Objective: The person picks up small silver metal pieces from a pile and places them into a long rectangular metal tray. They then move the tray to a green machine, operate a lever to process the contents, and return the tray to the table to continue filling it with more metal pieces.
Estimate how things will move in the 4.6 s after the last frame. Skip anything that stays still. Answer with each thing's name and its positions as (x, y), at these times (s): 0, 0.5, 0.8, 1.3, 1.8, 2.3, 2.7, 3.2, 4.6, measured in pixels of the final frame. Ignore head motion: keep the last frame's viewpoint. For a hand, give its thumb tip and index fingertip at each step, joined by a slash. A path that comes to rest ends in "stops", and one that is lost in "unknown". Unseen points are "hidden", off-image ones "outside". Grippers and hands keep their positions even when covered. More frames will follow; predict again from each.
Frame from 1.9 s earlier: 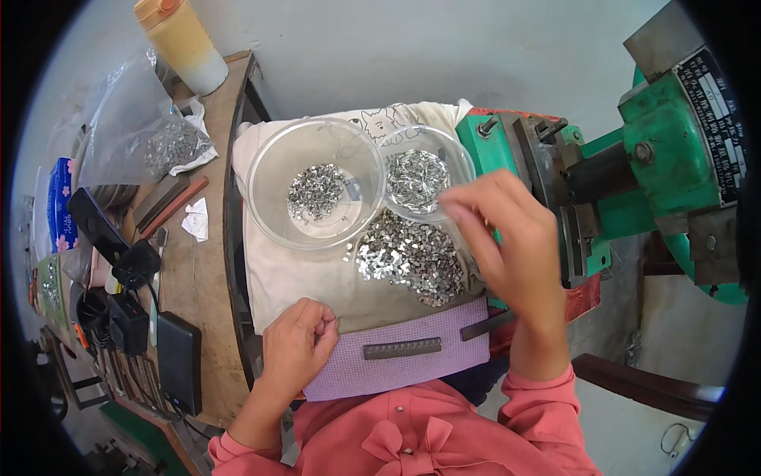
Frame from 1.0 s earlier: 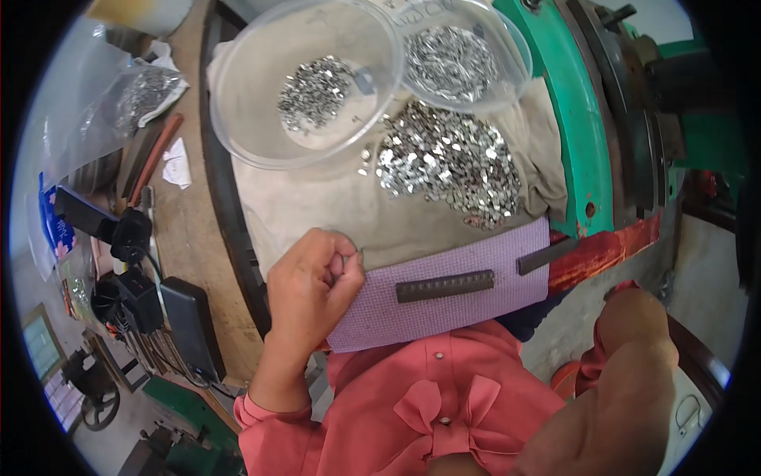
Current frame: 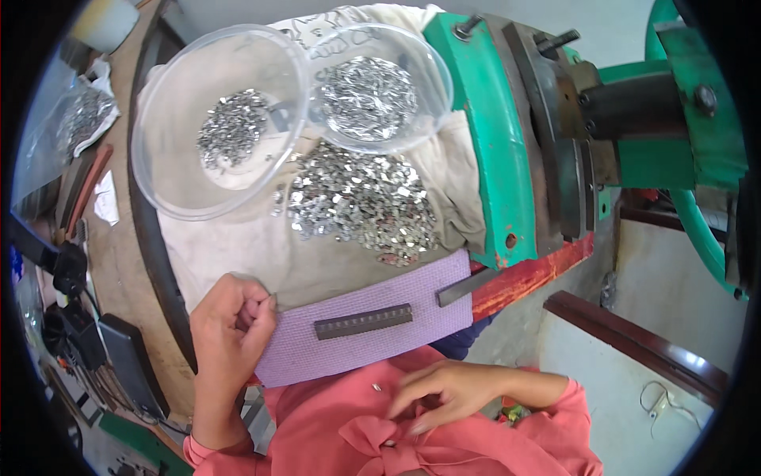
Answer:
small silver metal piece: hidden hidden hidden hidden hidden hidden (339, 252) (307, 277) (347, 324)
left hand: (264, 300)/(259, 304) (273, 309)/(264, 310) (320, 242)/(314, 241) (360, 207)/(380, 190) (316, 298)/(337, 279) (283, 285)/(288, 271) (324, 259)/(324, 247) (305, 285)/(299, 273) (340, 334)/(335, 329)
right hand: (411, 426)/(386, 415) (480, 323)/(473, 337) (483, 332)/(491, 323) (418, 320)/(416, 307) (447, 299)/(441, 288) (377, 333)/(368, 312) (383, 284)/(384, 269) (355, 263)/(356, 256) (350, 261)/(349, 255)

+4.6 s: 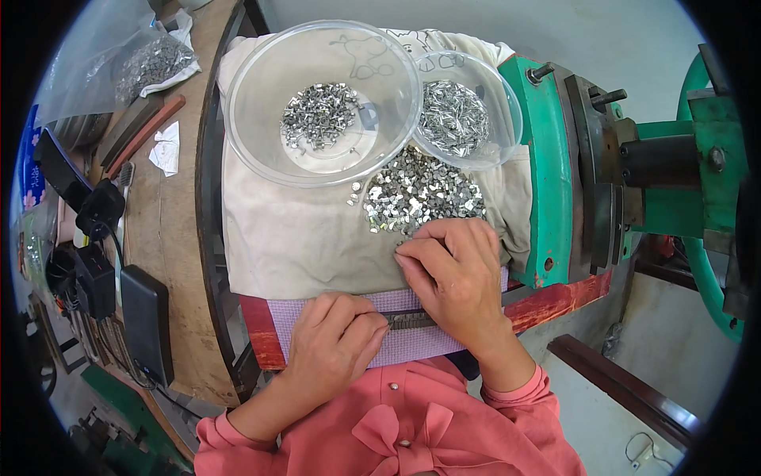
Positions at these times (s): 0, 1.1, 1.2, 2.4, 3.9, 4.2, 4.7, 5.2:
small silver metal piece: (397, 248) (401, 266) (410, 293) hidden hidden hidden hidden hidden
left hand: (378, 330)/(378, 324) (389, 329)/(389, 323) (387, 332)/(387, 322) (387, 328)/(389, 321) (371, 316)/(371, 303) (382, 264)/(387, 251) (371, 256)/(377, 245) (364, 259)/(382, 245)
right hand: (407, 261)/(410, 255) (411, 269)/(415, 260) (418, 299)/(424, 290) (427, 267)/(434, 259) (408, 333)/(407, 321) (429, 290)/(433, 282) (434, 281)/(431, 272) (428, 286)/(433, 279)

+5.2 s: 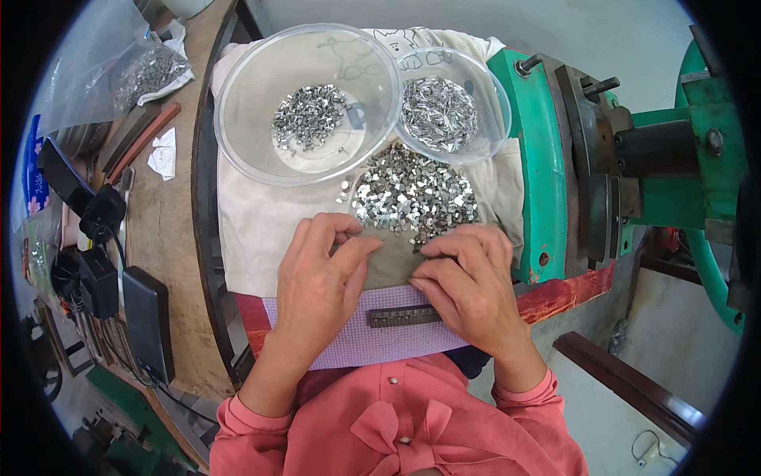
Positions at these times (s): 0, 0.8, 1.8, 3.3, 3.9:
left hand: (357, 257)/(374, 243) (359, 274)/(359, 264) (390, 327)/(388, 317) (369, 329)/(364, 321) (380, 331)/(376, 309)
right hand: (422, 284)/(426, 276) (425, 259)/(433, 251) (433, 320)/(442, 316) (414, 310)/(420, 303) (419, 257)/(420, 242)

